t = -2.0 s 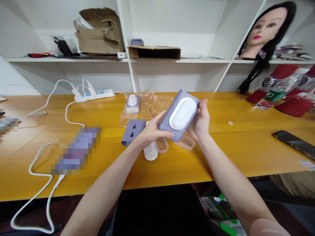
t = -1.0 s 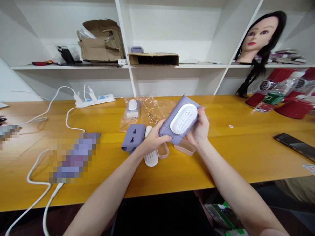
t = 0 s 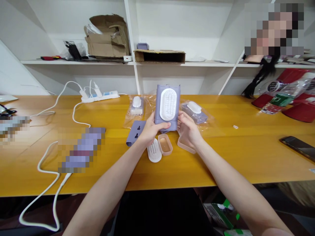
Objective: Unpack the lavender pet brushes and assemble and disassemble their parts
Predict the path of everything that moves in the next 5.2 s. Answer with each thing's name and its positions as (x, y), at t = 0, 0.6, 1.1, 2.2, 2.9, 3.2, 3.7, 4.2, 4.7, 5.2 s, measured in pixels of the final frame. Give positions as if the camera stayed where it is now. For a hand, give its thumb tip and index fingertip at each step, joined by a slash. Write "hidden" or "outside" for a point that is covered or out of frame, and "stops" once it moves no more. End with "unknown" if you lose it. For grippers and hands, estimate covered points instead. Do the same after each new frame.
lavender pet brush with white oval bristle head: (167, 108) (187, 124) (187, 121) (165, 109) (164, 110) (166, 109) (161, 116) (161, 115) (164, 111) (171, 115)
left hand: (172, 125)/(167, 112) (187, 149)/(184, 136) (186, 145)/(181, 133) (165, 126)/(163, 117) (165, 126)/(163, 116) (163, 123)/(162, 114) (156, 115)/(162, 114) (152, 112)/(161, 113) (166, 127)/(164, 119) (168, 130)/(165, 117)
right hand: (180, 113)/(175, 113) (204, 111)/(177, 111) (205, 108)/(178, 109) (166, 128)/(169, 125) (165, 132)/(165, 127) (162, 133)/(164, 129) (163, 136)/(170, 133) (160, 136)/(166, 133) (173, 119)/(173, 135) (189, 107)/(180, 111)

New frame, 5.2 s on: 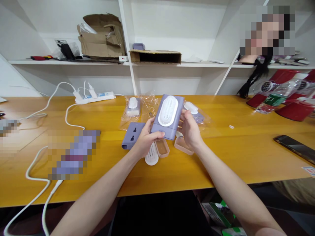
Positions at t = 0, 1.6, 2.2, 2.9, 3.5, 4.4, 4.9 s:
lavender pet brush with white oval bristle head: (167, 116) (162, 110) (147, 104) (162, 113) (179, 124) (175, 122) (176, 122)
loose white oval brush pad: (152, 155) (152, 155) (156, 149) (162, 148) stops
left hand: (165, 132)/(161, 119) (168, 132)/(164, 125) (155, 121)/(151, 120) (167, 132)/(164, 124) (181, 149)/(177, 138) (178, 145)/(175, 135) (179, 142)/(174, 136)
right hand: (185, 108)/(176, 112) (191, 107)/(171, 112) (164, 151)/(154, 151) (173, 116)/(169, 114) (197, 101)/(165, 109) (194, 101)/(164, 105) (190, 101)/(167, 104)

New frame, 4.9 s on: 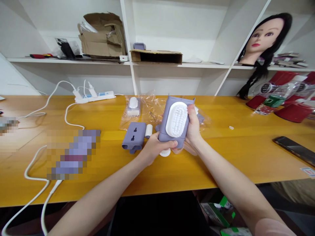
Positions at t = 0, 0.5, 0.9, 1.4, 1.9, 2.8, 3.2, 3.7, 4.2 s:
lavender pet brush with white oval bristle head: (176, 122) (176, 120) (174, 122) (160, 113) (163, 114) (162, 114) (162, 114) (165, 115) (166, 114)
left hand: (179, 142)/(174, 136) (179, 146)/(174, 137) (171, 133)/(172, 128) (160, 125)/(159, 118) (164, 134)/(159, 117) (163, 135)/(158, 123) (164, 134)/(160, 124) (161, 136)/(160, 124) (161, 135)/(160, 123)
right hand: (191, 102)/(168, 104) (191, 99)/(165, 106) (189, 100)/(167, 104) (165, 134)/(166, 124) (168, 135)/(167, 124) (167, 136)/(168, 127) (166, 133)/(166, 124) (166, 136)/(168, 126) (166, 136)/(165, 125)

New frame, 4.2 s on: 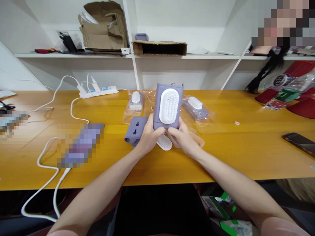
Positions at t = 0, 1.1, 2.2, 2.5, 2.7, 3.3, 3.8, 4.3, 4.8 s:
lavender pet brush with white oval bristle head: (168, 108) (167, 105) (165, 105) (180, 117) (180, 115) (182, 114) (180, 116) (182, 116) (184, 116)
left hand: (163, 129)/(163, 117) (166, 123)/(162, 113) (170, 125)/(166, 116) (180, 138)/(175, 123) (180, 135)/(175, 128) (179, 140)/(173, 134) (179, 141)/(178, 129) (179, 141)/(176, 133) (181, 143)/(177, 134)
right hand: (168, 130)/(168, 119) (164, 128)/(166, 124) (170, 120)/(165, 113) (197, 95)/(169, 99) (197, 94)/(169, 98) (205, 89)/(167, 95) (197, 96)/(166, 96) (205, 94)/(169, 94) (206, 93)/(169, 98)

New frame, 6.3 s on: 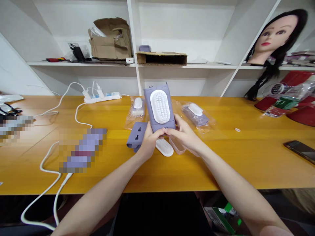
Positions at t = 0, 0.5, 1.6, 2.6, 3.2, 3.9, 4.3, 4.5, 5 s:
lavender pet brush with white oval bristle head: (160, 109) (167, 111) (153, 122) (154, 126) (150, 132) (152, 134) (155, 124) (157, 126) (157, 128)
left hand: (164, 127)/(161, 121) (161, 126)/(161, 118) (146, 113)/(159, 110) (129, 108)/(161, 106) (127, 115)/(158, 115) (126, 114)/(159, 117) (135, 111)/(163, 109) (142, 113)/(166, 116) (143, 116)/(162, 118)
right hand: (165, 129)/(164, 117) (164, 131)/(170, 129) (159, 143)/(169, 142) (162, 150)/(171, 147) (157, 156)/(166, 150) (156, 161)/(159, 150) (159, 147)/(169, 145) (158, 150)/(170, 148) (160, 155)/(168, 151)

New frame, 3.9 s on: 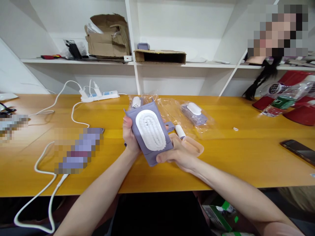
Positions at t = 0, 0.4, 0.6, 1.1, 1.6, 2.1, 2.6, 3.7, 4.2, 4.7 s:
lavender pet brush with white oval bristle head: (150, 133) (153, 123) (155, 125) (155, 128) (159, 120) (168, 114) (158, 123) (164, 118) (165, 115) (164, 114)
left hand: (123, 113)/(157, 116) (132, 110)/(161, 108) (140, 112)/(164, 116) (141, 115)/(161, 118) unknown
right hand: (154, 160)/(157, 150) (157, 147)/(168, 145) (156, 149)/(168, 148) (158, 155)/(166, 150) (159, 142)/(170, 141) (163, 135)/(171, 136) (160, 145)/(170, 145) (161, 140)/(170, 141) (166, 129)/(173, 136) unknown

